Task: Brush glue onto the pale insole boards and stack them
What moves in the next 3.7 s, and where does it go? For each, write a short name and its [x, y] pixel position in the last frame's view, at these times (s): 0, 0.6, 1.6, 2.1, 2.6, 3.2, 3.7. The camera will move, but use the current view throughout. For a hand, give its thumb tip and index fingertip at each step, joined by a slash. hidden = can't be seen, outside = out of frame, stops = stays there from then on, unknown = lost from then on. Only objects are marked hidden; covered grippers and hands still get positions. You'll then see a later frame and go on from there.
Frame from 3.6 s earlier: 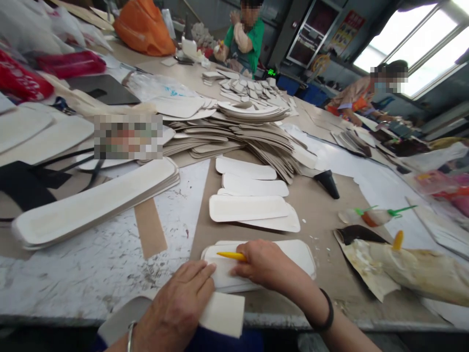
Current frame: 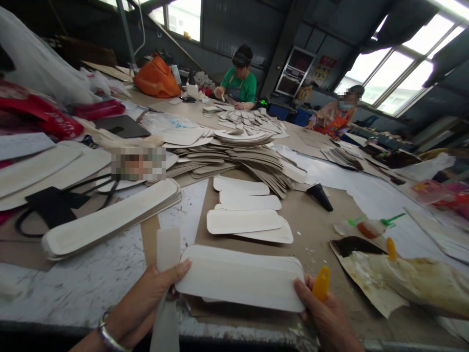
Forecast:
yellow-handled glue brush: [321, 286] [313, 261] [289, 220] [295, 229] [298, 234] [293, 234] [264, 200]
bunch of pale strips: [167, 288] [181, 253] [215, 204] [214, 219] [213, 221] [213, 218] [128, 218]
pale insole board: [240, 279] [246, 253] [251, 222] [252, 228] [255, 232] [252, 229] [200, 224]
stack of pale insole boards: [248, 224] [248, 224] [250, 230] [253, 221] [256, 226] [253, 224] [202, 223]
left hand: [197, 259]/[200, 257] [207, 234]/[200, 245] [226, 220]/[223, 218] [216, 234]/[219, 220] [219, 231]/[221, 216] [224, 230]/[222, 224] [144, 237]/[164, 228]
right hand: [294, 278]/[294, 292] [292, 256]/[297, 274] [279, 226]/[280, 228] [286, 235]/[285, 227] [286, 239]/[283, 232] [287, 240]/[285, 238] [247, 204]/[254, 217]

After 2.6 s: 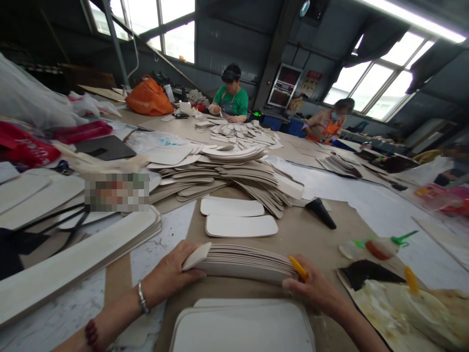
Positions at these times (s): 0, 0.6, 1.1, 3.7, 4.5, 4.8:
yellow-handled glue brush: [298, 268] [293, 266] [253, 231] [463, 311] hidden hidden
bunch of pale strips: [196, 257] [195, 254] [63, 281] hidden outside outside
pale insole board: [245, 271] [241, 267] [160, 281] hidden [41, 267] [41, 267]
stack of pale insole boards: [247, 261] [243, 259] [170, 276] hidden [42, 280] [42, 280]
left hand: [202, 271]/[206, 249] [207, 270]/[205, 261] [77, 313]/[120, 286] unknown
right hand: [284, 275]/[281, 265] [285, 275]/[283, 271] [232, 238]/[243, 251] [442, 305]/[439, 307] unknown

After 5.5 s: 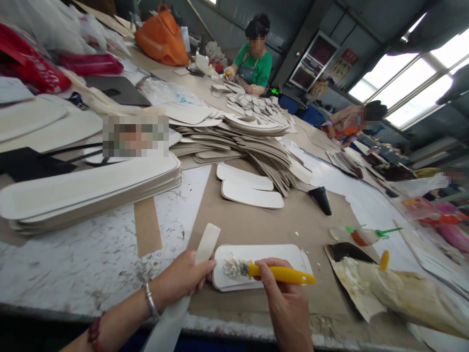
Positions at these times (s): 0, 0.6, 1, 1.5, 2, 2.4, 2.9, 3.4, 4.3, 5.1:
yellow-handled glue brush: [270, 273] [293, 281] [323, 281] [308, 284] [271, 284] [268, 288] [333, 288] [299, 274] [265, 271] [292, 292]
bunch of pale strips: [187, 288] [198, 268] [200, 262] [202, 258] [193, 281] [193, 281] [198, 269] [186, 279] [215, 295] [231, 310]
left hand: [221, 260]/[211, 276] [220, 261]/[207, 281] [221, 263]/[201, 286] [220, 263]/[204, 285] [221, 261]/[208, 282] [219, 264]/[207, 283] [222, 261]/[208, 281] [214, 260]/[204, 291] [252, 297]/[239, 329] [249, 334]/outside
right hand: [266, 265]/[262, 266] [289, 271]/[284, 271] [311, 273]/[309, 267] [300, 279]/[295, 271] [264, 278]/[261, 275] [263, 282]/[259, 278] [324, 278]/[321, 273] [283, 272]/[272, 280] [238, 274]/[239, 278] [271, 278]/[266, 279]

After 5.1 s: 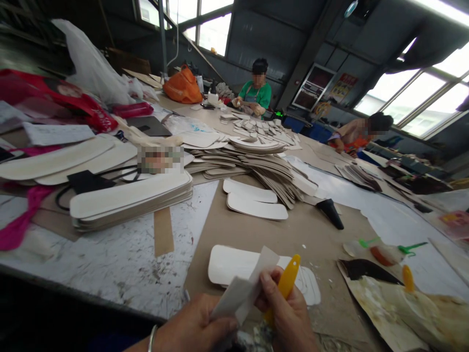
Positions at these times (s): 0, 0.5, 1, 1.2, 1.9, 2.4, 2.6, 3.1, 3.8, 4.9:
yellow-handled glue brush: [284, 286] [249, 262] [233, 249] [231, 250] [304, 274] [296, 269] [294, 269] [314, 277] [322, 282] [301, 267]
bunch of pale strips: [229, 301] [184, 285] [188, 276] [190, 274] [195, 263] [201, 254] [203, 253] [200, 259] [178, 281] [193, 275]
pale insole board: [253, 270] [253, 270] [253, 270] [253, 270] [253, 270] [253, 270] [253, 270] [253, 270] [253, 274] [243, 227]
thin pale strip: [258, 276] [256, 301] [257, 293] [255, 293] [248, 276] [243, 276] [242, 278] [246, 277] [253, 277] [243, 227]
left hand: [244, 322]/[230, 347] [214, 258]/[210, 261] [212, 261]/[210, 265] [218, 257]/[211, 262] [218, 257]/[205, 268] [218, 259]/[205, 270] [217, 262]/[205, 271] [219, 261]/[204, 274] [208, 251]/[197, 273] [223, 259]/[211, 277]
right hand: [264, 272]/[262, 278] [236, 276]/[246, 285] [228, 262]/[232, 266] [228, 262]/[232, 264] [296, 279]/[297, 291] [291, 274]/[294, 281] [289, 275]/[293, 281] [311, 277]/[308, 286] [297, 278]/[306, 296] [317, 256]/[293, 256]

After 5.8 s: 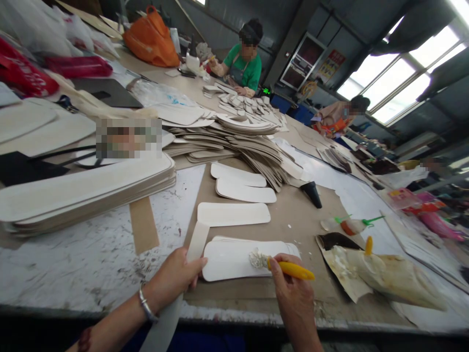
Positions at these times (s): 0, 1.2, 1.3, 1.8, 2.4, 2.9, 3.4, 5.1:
yellow-handled glue brush: [282, 267] [266, 274] [262, 276] [315, 277] [285, 287] [276, 278] [309, 274] hidden
bunch of pale strips: [185, 279] [184, 275] [185, 275] [189, 261] [191, 256] [187, 273] [189, 265] hidden
left hand: [211, 259]/[201, 275] [214, 261]/[205, 275] [213, 262]/[205, 276] [213, 259]/[201, 278] [210, 259]/[197, 284] [214, 259]/[206, 276] [213, 257]/[203, 276] unknown
right hand: [271, 261]/[273, 263] [252, 266]/[249, 271] [249, 268]/[246, 272] [303, 266]/[302, 265] [277, 278]/[271, 275] [260, 268]/[257, 270] [299, 266]/[297, 264] unknown

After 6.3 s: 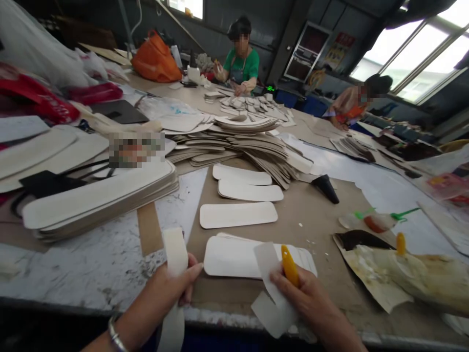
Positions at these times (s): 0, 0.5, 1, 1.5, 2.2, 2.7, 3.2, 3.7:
yellow-handled glue brush: [290, 268] [233, 244] [228, 244] [296, 261] [290, 255] [310, 258] [321, 263] [321, 273]
bunch of pale strips: [174, 284] [186, 270] [188, 268] [191, 265] [195, 255] [199, 253] [186, 275] [180, 272]
pale insole board: [251, 259] [251, 259] [251, 259] [251, 259] [251, 259] [245, 269] [251, 265] [244, 268]
thin pale strip: [274, 291] [256, 276] [255, 276] [247, 263] [246, 265] [251, 265] [253, 266] [248, 270]
left hand: [206, 263]/[200, 271] [212, 253]/[209, 264] [214, 253]/[207, 266] [216, 253]/[202, 276] [215, 257]/[199, 277] [220, 255]/[202, 279] [214, 258]/[198, 279] [207, 263]/[190, 285]
right hand: [269, 274]/[275, 288] [229, 262]/[238, 266] [226, 261]/[233, 261] [284, 265]/[291, 277] [290, 261]/[293, 266] [306, 260]/[306, 266] [303, 258]/[307, 275] [300, 268]/[309, 294]

